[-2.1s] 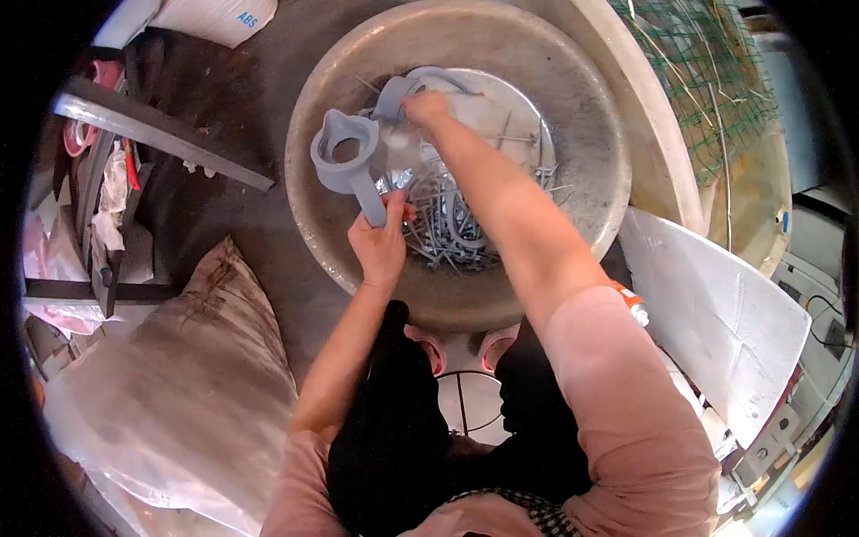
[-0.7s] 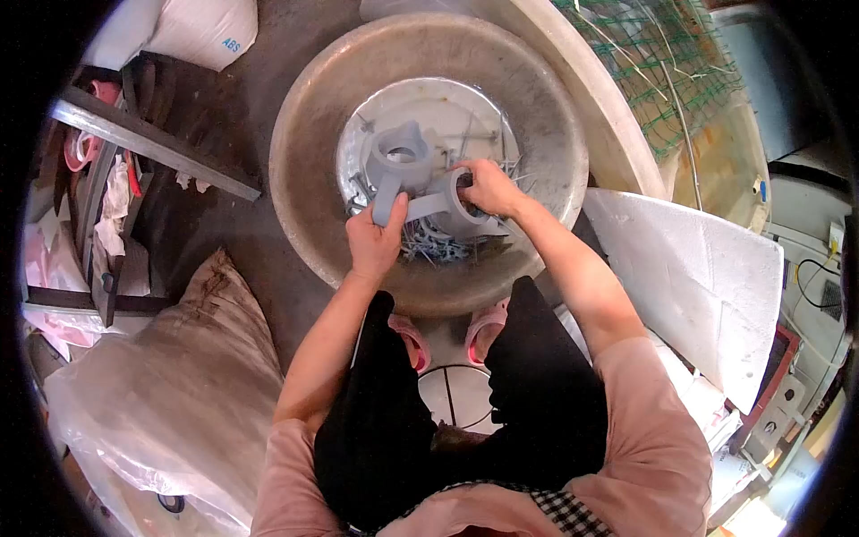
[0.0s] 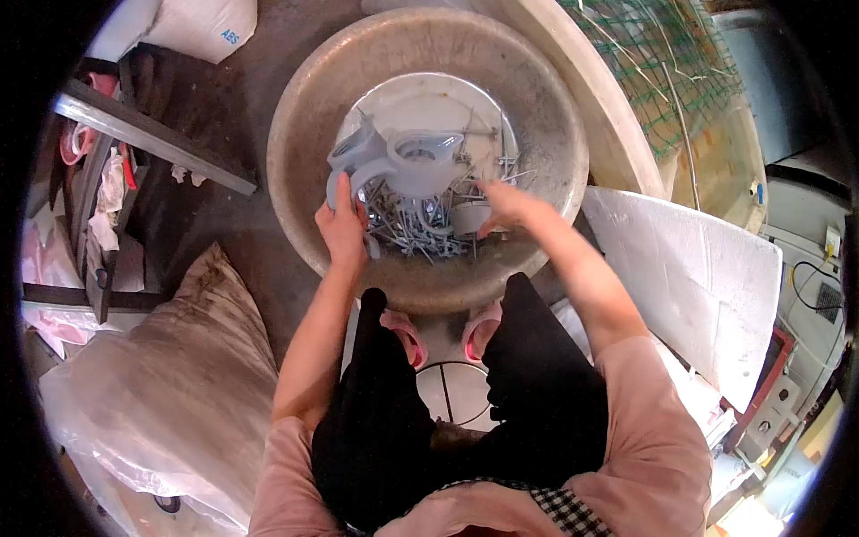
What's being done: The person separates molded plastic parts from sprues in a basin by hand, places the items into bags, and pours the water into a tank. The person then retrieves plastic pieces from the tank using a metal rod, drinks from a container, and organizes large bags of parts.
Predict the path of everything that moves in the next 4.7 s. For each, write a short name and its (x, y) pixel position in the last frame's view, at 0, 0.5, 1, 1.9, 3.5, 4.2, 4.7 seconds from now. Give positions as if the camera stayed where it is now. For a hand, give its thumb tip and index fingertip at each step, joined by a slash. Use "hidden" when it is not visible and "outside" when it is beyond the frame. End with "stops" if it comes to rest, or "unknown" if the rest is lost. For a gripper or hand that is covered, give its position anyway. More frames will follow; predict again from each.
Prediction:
gray plastic ring with handle: (354, 150) (242, 203) hidden hidden hidden hidden hidden
gray plastic ring with handle: (419, 162) (333, 215) (109, 505) hidden hidden hidden hidden
gray plastic ring with handle: (471, 217) (500, 190) (579, 261) (734, 259) hidden hidden hidden
left hand: (342, 177)/(356, 199) (278, 232)/(291, 242) unknown
right hand: (485, 223)/(478, 180) (512, 182)/(511, 164) (626, 283)/(599, 244) (747, 255)/(741, 265) (738, 220)/(734, 204) (481, 147)/(483, 131) (436, 198)/(434, 173)

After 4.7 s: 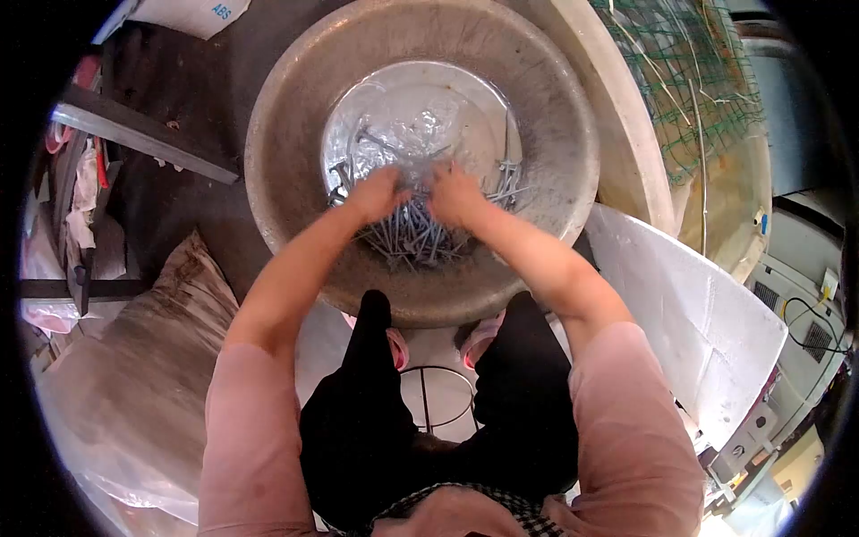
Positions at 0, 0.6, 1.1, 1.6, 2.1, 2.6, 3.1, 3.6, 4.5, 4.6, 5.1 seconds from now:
large bunch of gray plastic sprues: (416, 217) (421, 224) (430, 216) (430, 192) (399, 140) (537, 144) (726, 472) (623, 408) hidden hidden hidden
orange spray can: (593, 304) (593, 304) (593, 304) (593, 304) (593, 304) (593, 304) (593, 304) (593, 304) (593, 304) (593, 304) (573, 294)
left hand: (403, 195)/(395, 172) (397, 184)/(374, 162) (417, 210)/(410, 223) (423, 173)/(434, 180) (401, 152)/(408, 149) (614, 289)/(536, 159) outside/(720, 514) (650, 525)/(654, 513) (614, 438)/(599, 404) (513, 360)/(496, 336) (409, 186)/(399, 156)
right hand: (430, 203)/(429, 174) (463, 187)/(488, 158) (440, 219)/(461, 183) (443, 180)/(452, 152) (423, 172)/(461, 104) (625, 420)/(750, 209) outside/(719, 513) (625, 443)/(649, 416) (662, 366)/(657, 360) (635, 336)/(631, 329) (584, 296)/(594, 288)

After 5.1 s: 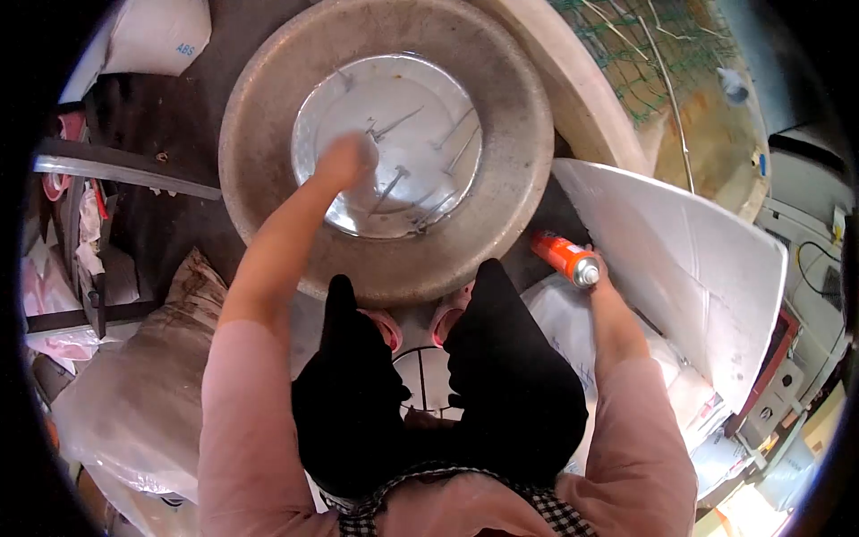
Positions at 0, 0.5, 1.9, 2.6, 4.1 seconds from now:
small handful of gray plastic sprues: (416, 164) (416, 164) (434, 170) (391, 149) hidden
left hand: (369, 171)/(357, 145) (377, 124)/(371, 111) (408, 197)/(399, 190) (386, 171)/(384, 162) (727, 461)/(738, 449)
right hand: (576, 259)/(586, 249) (583, 249)/(586, 253) (455, 151)/(452, 141) (441, 132)/(444, 135) (619, 454)/(622, 432)

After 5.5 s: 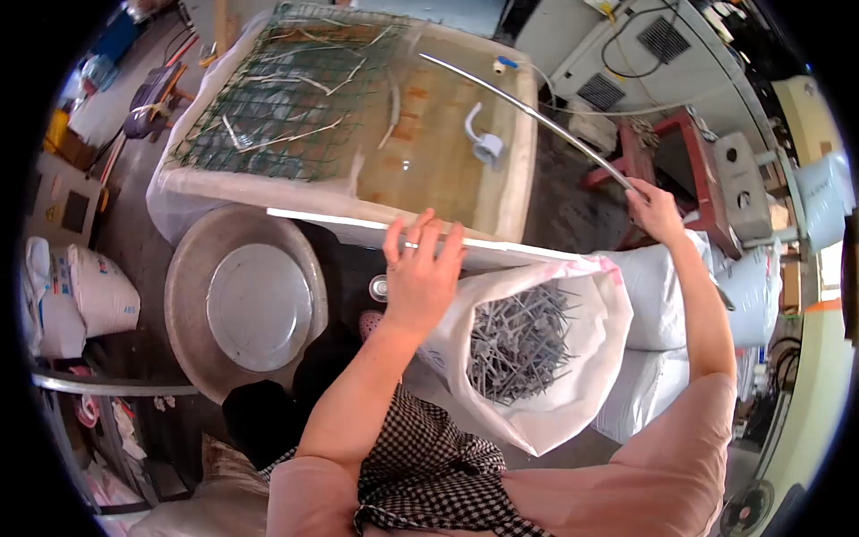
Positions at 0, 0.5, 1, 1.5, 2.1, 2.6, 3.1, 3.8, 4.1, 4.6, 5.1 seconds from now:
gray plastic ring with handle: (485, 144) (485, 147) (465, 155) (404, 126) hidden hidden hidden hidden hidden hidden hidden
long metal rod: (591, 154) (654, 211) (624, 207) (521, 181) (429, 146) (424, 132) (481, 159) (471, 169) (451, 167) (478, 157) (406, 142)
white foam board: (423, 242) (424, 238) (425, 237) (418, 242) (410, 236) stops
left hand: (461, 254)/(458, 231) (462, 260)/(459, 237) (459, 263)/(456, 240) (459, 259)/(456, 236) (458, 256)/(452, 233) (438, 255)/(441, 230) (441, 256)/(445, 231) stops
right hand: (629, 194)/(629, 181) (679, 225)/(675, 213) (642, 217)/(638, 208) (552, 197)/(551, 192) (442, 155)/(445, 151) (444, 140)/(447, 135) (513, 159)/(516, 161) (483, 170)/(488, 172) (456, 169)/(462, 168) (494, 162)/(498, 160) (412, 145)/(417, 144)

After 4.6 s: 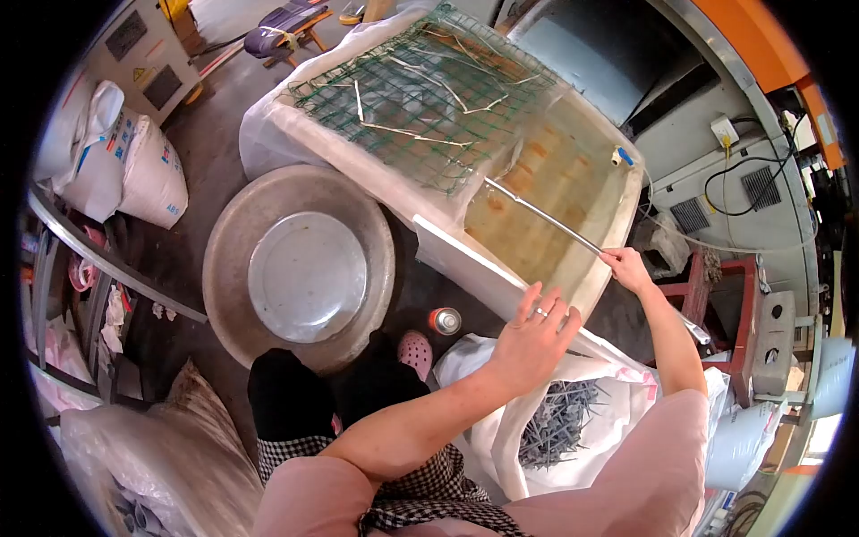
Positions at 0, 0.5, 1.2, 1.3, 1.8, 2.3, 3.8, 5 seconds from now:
long metal rod: (584, 242) (521, 194) (548, 207) (539, 195) (532, 167) (543, 171) (522, 165) (556, 206)
left hand: (558, 334)/(572, 314) (555, 333)/(572, 312) (561, 333)/(572, 314) (560, 333)/(572, 313) (554, 333)/(571, 309) (553, 332)/(571, 309) (557, 329)/(574, 306) (201, 302)/(188, 294)
right hand: (600, 256)/(601, 254) (535, 205)/(537, 205) (564, 222)/(567, 219) (557, 213)/(559, 212) (542, 182)/(543, 184) (555, 192)/(555, 192) (533, 184)/(531, 173) (631, 279)/(629, 257)

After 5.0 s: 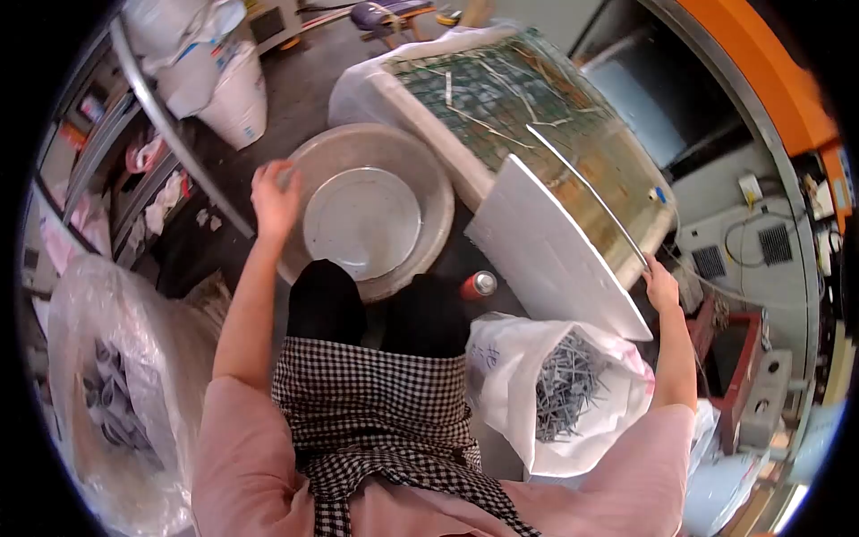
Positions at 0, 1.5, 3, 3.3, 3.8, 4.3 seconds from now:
long metal rod: (597, 199) (626, 241) stops
large metal basin: (362, 215) (328, 190) (497, 56) (490, 50) stops
left hand: (299, 178)/(289, 168) (248, 194)/(245, 193) (574, 30)/(560, 20) (583, 42)/(570, 33) (599, 57)/(587, 52) (595, 52)/(584, 46)
right hand: (647, 275)/(648, 256) (386, 248)/(397, 257) (443, 139)/(441, 138) (439, 145)/(435, 140) (441, 148)/(435, 143) (439, 151)/(429, 147)

